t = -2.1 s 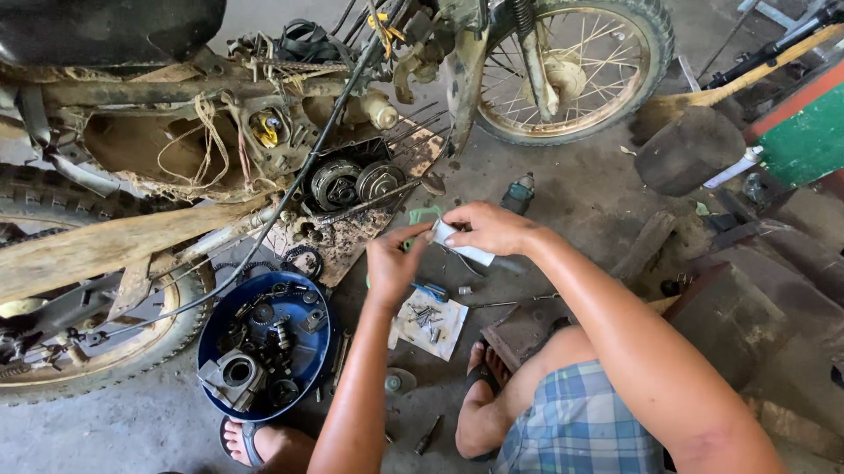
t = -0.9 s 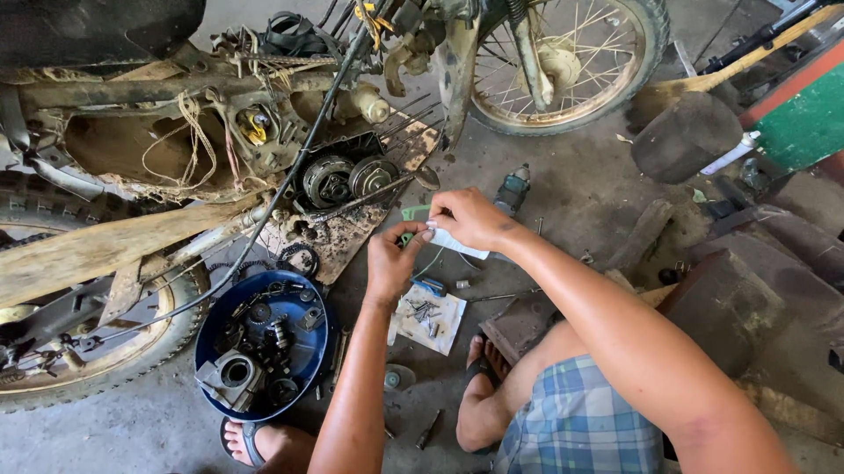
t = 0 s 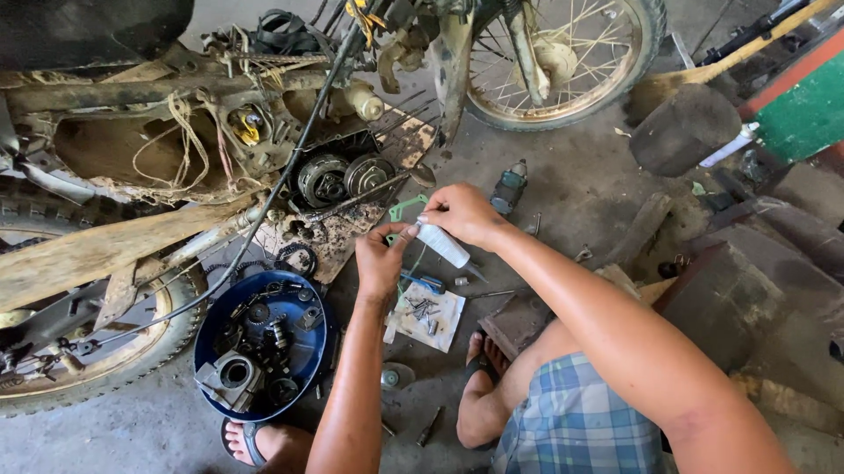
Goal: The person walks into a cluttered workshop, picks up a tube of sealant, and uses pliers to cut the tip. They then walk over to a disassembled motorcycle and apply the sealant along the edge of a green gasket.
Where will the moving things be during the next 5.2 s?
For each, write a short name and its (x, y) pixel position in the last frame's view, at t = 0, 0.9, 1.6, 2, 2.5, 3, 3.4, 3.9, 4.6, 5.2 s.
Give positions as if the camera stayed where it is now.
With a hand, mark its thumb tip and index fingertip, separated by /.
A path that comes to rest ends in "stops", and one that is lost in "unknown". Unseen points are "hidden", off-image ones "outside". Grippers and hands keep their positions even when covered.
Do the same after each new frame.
white sealant tube: (446, 246) (466, 216) (468, 216) (467, 217) (474, 204) (488, 146) (471, 148) (455, 166) (457, 168) (445, 180)
green gasket: (401, 232) (404, 248) (428, 207) (447, 222) (425, 239) (424, 246) (422, 247) (417, 245) stops
left hand: (416, 231)/(411, 231) (406, 239)/(405, 197) (423, 225)/(422, 204) (442, 244)/(441, 211) (415, 240)/(415, 206) (414, 251)/(419, 207) (410, 250)/(415, 205) (407, 248)/(412, 205) (403, 244)/(409, 203) (400, 243)/(406, 202)
right hand: (421, 219)/(428, 217) (446, 175)/(445, 183) (440, 173)/(429, 166) (438, 173)/(444, 178) (458, 169)/(454, 185) (476, 144)/(471, 150) (456, 157)/(459, 156) (437, 181)/(444, 176) (438, 182)/(447, 164) (430, 189)/(437, 169)

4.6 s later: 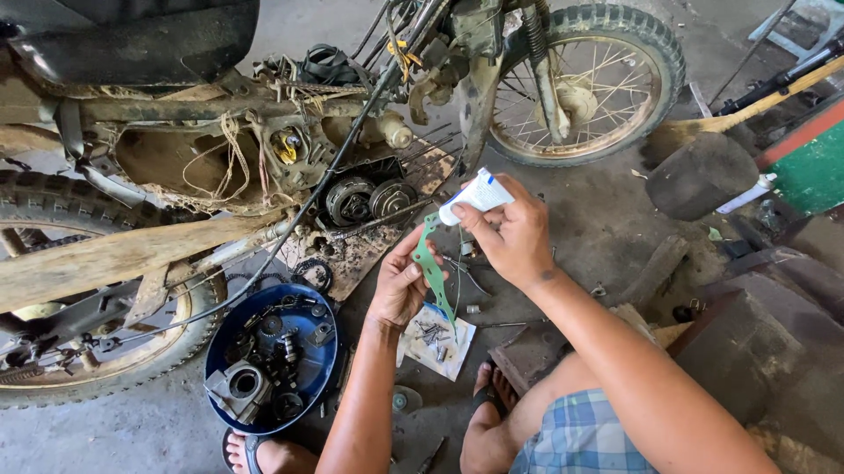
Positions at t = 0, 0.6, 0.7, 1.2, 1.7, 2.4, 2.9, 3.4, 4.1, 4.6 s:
white sealant tube: (476, 196) (464, 207) (460, 210) (453, 216) (447, 218) (442, 227) (442, 225) (440, 224) (433, 232) (431, 228)
green gasket: (431, 267) (428, 266) (428, 266) (426, 265) (425, 264) (423, 265) (420, 265) (418, 267) stops
left hand: (418, 266)/(426, 226) (416, 265)/(424, 225) (415, 264)/(423, 224) (416, 267)/(420, 224) (419, 268)/(419, 224) (418, 266)/(420, 223) (414, 267)/(419, 225) (408, 264)/(412, 224) stops
right hand: (457, 208)/(467, 191) (449, 214)/(457, 196) (445, 218)/(455, 198) (438, 225)/(448, 202) (431, 229)/(440, 206) (427, 242)/(435, 221) (426, 238)/(431, 214) (422, 241)/(432, 215) stops

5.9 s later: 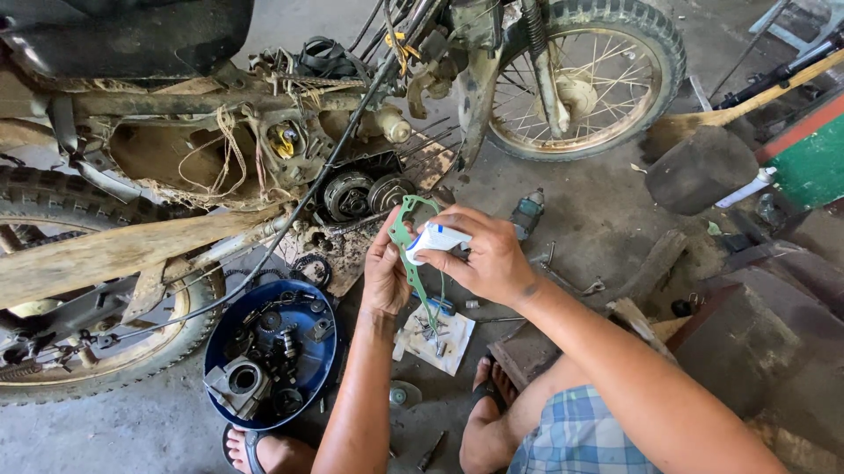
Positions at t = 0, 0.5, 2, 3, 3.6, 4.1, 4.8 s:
white sealant tube: (437, 240) (434, 244) (434, 252) (436, 260) (469, 229) (476, 225) (484, 188)
green gasket: (410, 261) (406, 260) (401, 250) (410, 269) (446, 240) (445, 243) (436, 239)
left hand: (392, 245)/(397, 209) (387, 239)/(389, 207) (378, 230)/(384, 202) (393, 218)/(417, 214) (436, 259)/(443, 250) (436, 270)/(443, 229) (424, 267)/(432, 222)
right hand: (423, 254)/(429, 225) (420, 260)/(425, 231) (418, 266)/(427, 239) (431, 244)/(412, 238) (469, 213)/(456, 213) (471, 208)/(463, 209) (469, 194)/(482, 186)

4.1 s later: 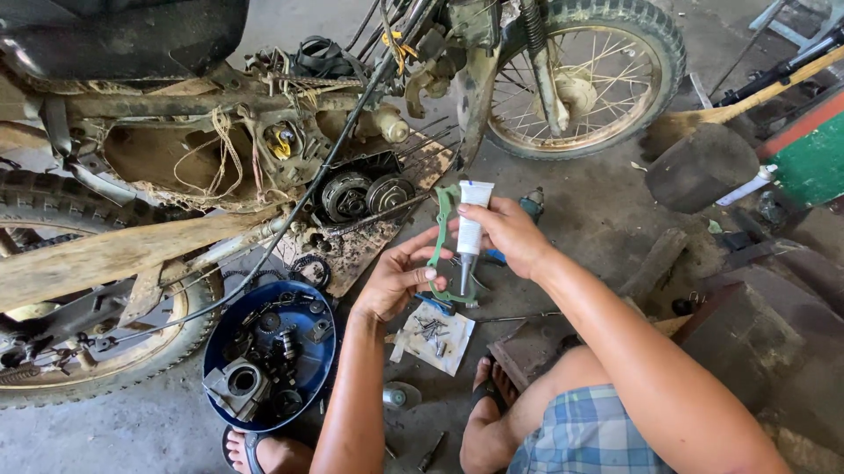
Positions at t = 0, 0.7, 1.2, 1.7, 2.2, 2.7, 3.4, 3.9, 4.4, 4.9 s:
white sealant tube: (471, 224) (474, 185) (465, 201) (455, 214) (445, 226) (443, 228) (436, 239) (437, 235) (435, 241) (436, 244)
green gasket: (440, 244) (431, 239) (430, 237) (428, 237) (424, 232) (423, 231) (420, 224) (419, 225) (413, 226) (407, 227)
left hand: (433, 270)/(438, 230) (421, 268)/(427, 223) (423, 266)/(426, 221) (421, 266)/(424, 221) (419, 264)/(421, 219) (418, 270)/(420, 220) (418, 268)/(417, 216) (417, 270)/(418, 216) (410, 261)/(412, 212) (405, 257)/(403, 211)
right hand: (464, 207)/(457, 209) (460, 192)/(473, 183) (447, 208)/(463, 192) (436, 223)/(450, 201) (429, 237)/(441, 210) (426, 241)/(436, 212) (421, 250)/(429, 223) (420, 250)/(431, 220) (417, 256)/(426, 228) (420, 259)/(429, 232)

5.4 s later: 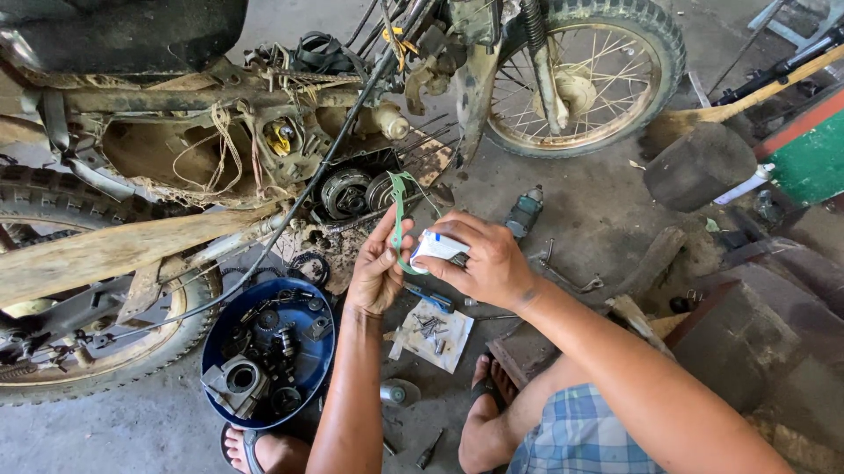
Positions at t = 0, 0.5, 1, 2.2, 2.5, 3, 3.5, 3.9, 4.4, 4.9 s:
white sealant tube: (438, 248) (440, 249) (435, 282) (446, 241) (444, 238) (466, 234) (507, 194) (489, 195) (482, 200) (475, 208)
green gasket: (400, 226) (398, 222) (402, 228) (446, 249) (449, 249) (449, 260) (442, 260) (441, 259) (442, 260) (436, 257)
left hand: (393, 250)/(396, 207) (390, 246)/(394, 203) (392, 236)/(399, 203) (457, 275)/(437, 227) (462, 273)/(437, 223) (443, 273)/(446, 235) (434, 276)/(439, 230) stops
right hand: (421, 263)/(432, 235) (423, 265)/(435, 236) (426, 288)/(416, 279) (444, 227)/(430, 226) (444, 223)/(431, 222) (467, 214)/(456, 217) (501, 190)/(498, 196) (477, 200)/(487, 191) (466, 206)/(479, 193) (461, 214)/(476, 201)

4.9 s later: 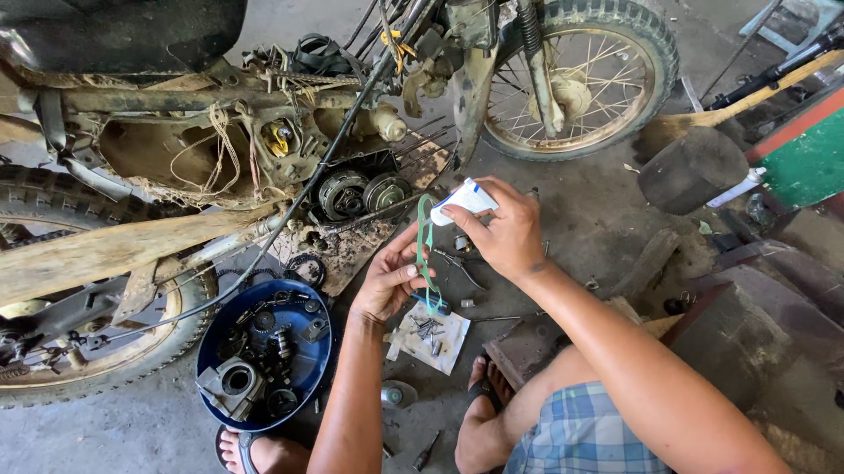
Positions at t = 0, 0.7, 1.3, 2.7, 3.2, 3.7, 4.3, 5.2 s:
white sealant tube: (463, 201) (454, 213) (446, 223) (441, 234) (441, 241) (444, 246) (435, 293) (459, 252)
green gasket: (425, 253) (422, 252) (417, 252) (419, 250) (414, 248) (413, 244) (417, 241) (435, 275)
left hand: (418, 268)/(423, 222) (415, 263)/(420, 222) (410, 259)/(415, 219) (410, 256)/(416, 218) (404, 253)/(409, 218) (401, 247)/(406, 216) (399, 236)/(408, 215) (435, 275)/(440, 254)
right hand: (449, 208)/(464, 195) (438, 223)/(453, 204) (429, 234)/(443, 212) (425, 245)/(436, 218) (425, 256)/(435, 228) (427, 261)/(440, 233) (429, 296)/(420, 271) (457, 236)/(452, 237)

